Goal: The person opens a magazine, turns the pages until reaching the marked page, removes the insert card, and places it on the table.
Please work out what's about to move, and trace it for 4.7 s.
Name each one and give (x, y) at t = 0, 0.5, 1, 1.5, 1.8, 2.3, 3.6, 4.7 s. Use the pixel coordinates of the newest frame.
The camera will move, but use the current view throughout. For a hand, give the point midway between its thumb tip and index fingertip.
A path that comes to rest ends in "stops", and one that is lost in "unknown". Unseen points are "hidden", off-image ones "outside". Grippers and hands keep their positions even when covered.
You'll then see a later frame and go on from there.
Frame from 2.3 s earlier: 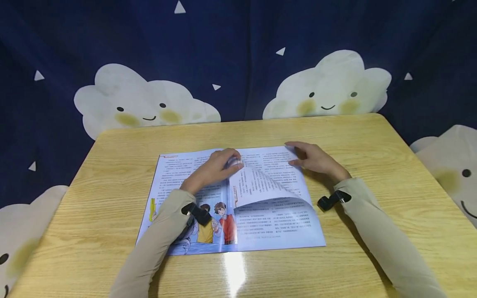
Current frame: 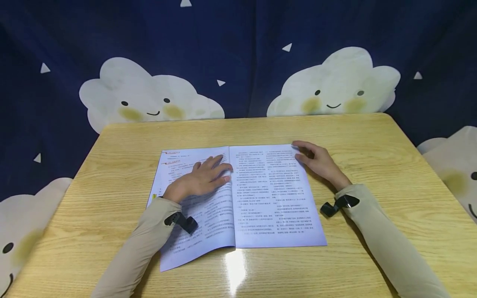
left hand: (233, 173) (232, 178) (242, 171) (247, 161) unknown

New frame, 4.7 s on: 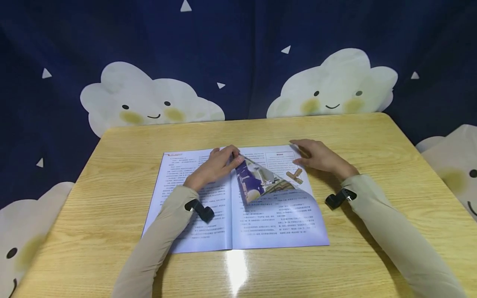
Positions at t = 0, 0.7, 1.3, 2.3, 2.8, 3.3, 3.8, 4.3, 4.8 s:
left hand: (243, 157) (243, 162) (239, 169) (247, 169) (250, 159) unknown
right hand: (294, 152) (295, 153) (296, 153) (296, 151) (299, 144) (300, 141) (304, 141) (301, 145) (300, 149)

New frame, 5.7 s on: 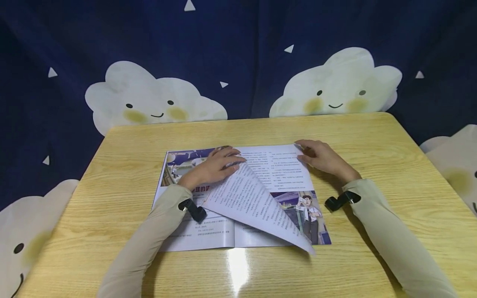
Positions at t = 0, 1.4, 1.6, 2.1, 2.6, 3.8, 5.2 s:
left hand: (244, 163) (236, 169) (239, 168) (246, 157) stops
right hand: (299, 149) (299, 150) (299, 150) (300, 148) (300, 146) (300, 148) (306, 139)

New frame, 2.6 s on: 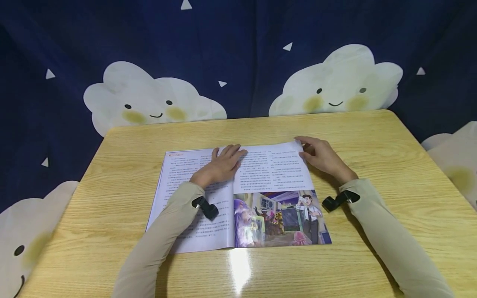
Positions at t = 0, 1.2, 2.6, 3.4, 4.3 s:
left hand: (245, 156) (247, 155) (245, 154) (245, 157) (242, 168)
right hand: (300, 145) (300, 147) (306, 137) (302, 142) (299, 146)

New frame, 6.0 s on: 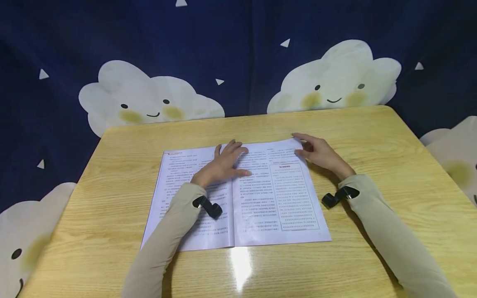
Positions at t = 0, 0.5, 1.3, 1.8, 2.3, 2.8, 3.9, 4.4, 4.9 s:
left hand: (252, 161) (249, 158) (249, 154) (246, 149) (243, 150) (247, 162) (234, 174) (244, 171) (248, 167)
right hand: (296, 143) (299, 140) (308, 134) (302, 139) stops

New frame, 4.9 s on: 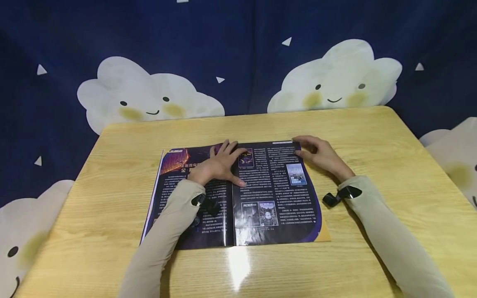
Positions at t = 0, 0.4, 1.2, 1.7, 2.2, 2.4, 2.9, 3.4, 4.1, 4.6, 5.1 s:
left hand: (249, 166) (253, 161) (251, 156) (248, 149) (244, 158) (241, 162) (235, 169) (249, 163) (250, 159) (249, 157) (248, 152)
right hand: (297, 145) (297, 144) (302, 138) (299, 141) (296, 145) (297, 144) (297, 144) (299, 145) (299, 148) (305, 136) (304, 138)

